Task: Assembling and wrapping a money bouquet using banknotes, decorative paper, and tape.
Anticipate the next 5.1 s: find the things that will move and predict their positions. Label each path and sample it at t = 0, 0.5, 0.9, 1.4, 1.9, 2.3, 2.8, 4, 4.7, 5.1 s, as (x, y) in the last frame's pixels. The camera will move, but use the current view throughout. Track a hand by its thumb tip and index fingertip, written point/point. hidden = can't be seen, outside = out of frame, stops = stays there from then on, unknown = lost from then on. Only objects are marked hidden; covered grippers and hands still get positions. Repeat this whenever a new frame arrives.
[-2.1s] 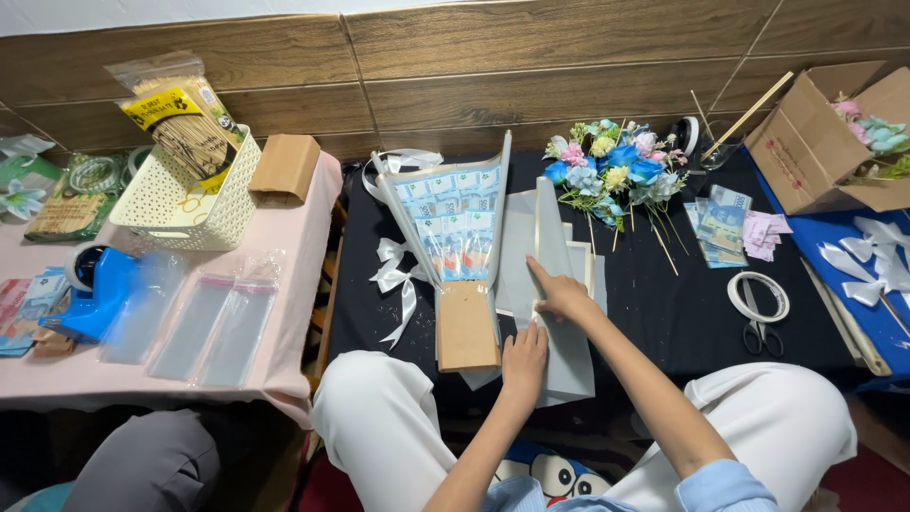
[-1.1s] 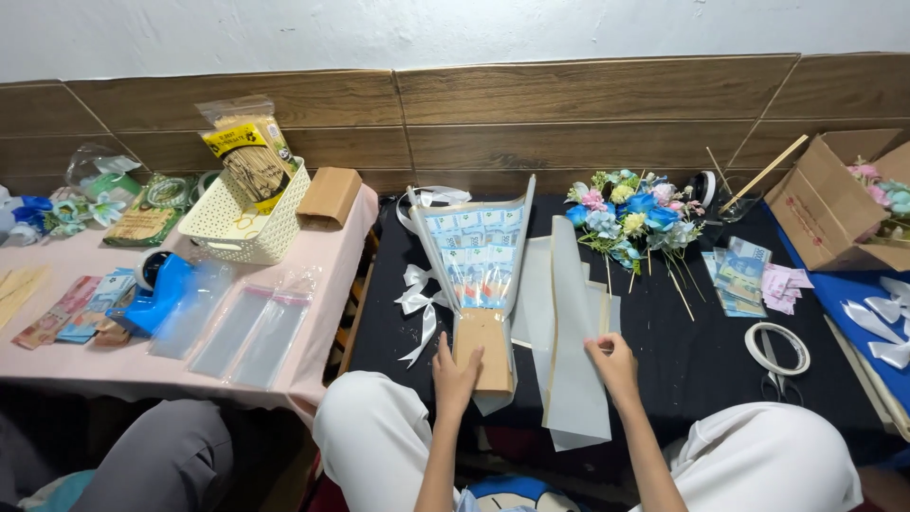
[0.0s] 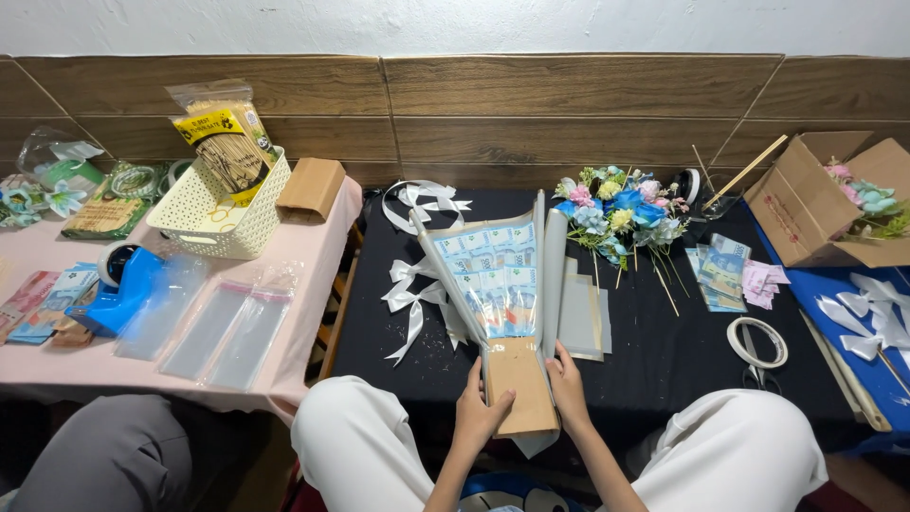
left hand: (512, 394)/(478, 360) (503, 389)/(473, 355) (505, 390)/(475, 355) (502, 386)/(472, 351) (501, 376)/(474, 341) stops
right hand: (550, 363)/(558, 342) (547, 363)/(554, 341) (546, 365)/(552, 340) (545, 366)/(548, 343) (541, 357)/(548, 339) (535, 356)/(543, 340) (534, 358)/(541, 340) stops

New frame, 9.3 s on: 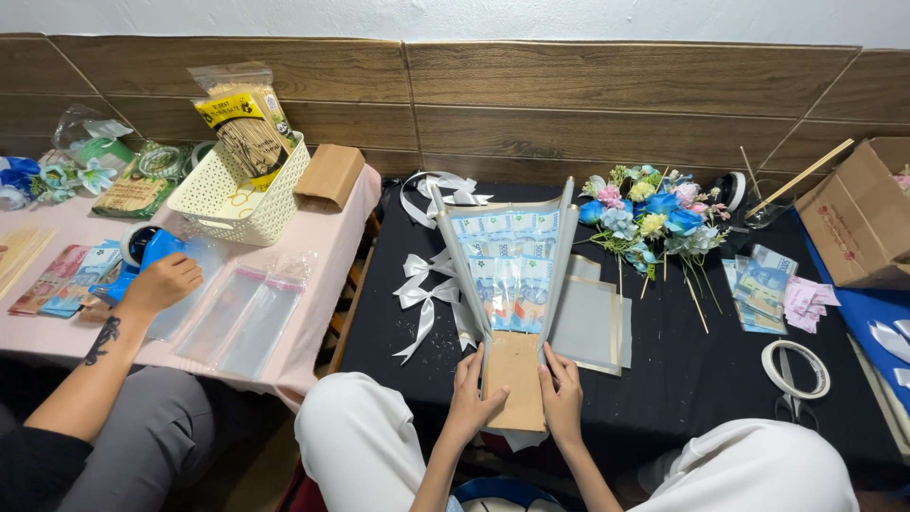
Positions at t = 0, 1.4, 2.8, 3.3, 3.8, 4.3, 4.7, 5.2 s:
left hand: (506, 392)/(482, 348) (511, 395)/(516, 349) (547, 356)/(503, 318) (550, 356)/(503, 313) (552, 356)/(504, 308) (553, 352)/(507, 307) (555, 353)/(510, 308) (552, 360)/(511, 314)
right hand: (541, 368)/(545, 346) (543, 367)/(544, 347) (570, 342)/(545, 346) (566, 343)/(544, 346) (573, 350)/(550, 345) (720, 322)/(679, 321) (784, 246)/(775, 240) (750, 216)/(746, 225)

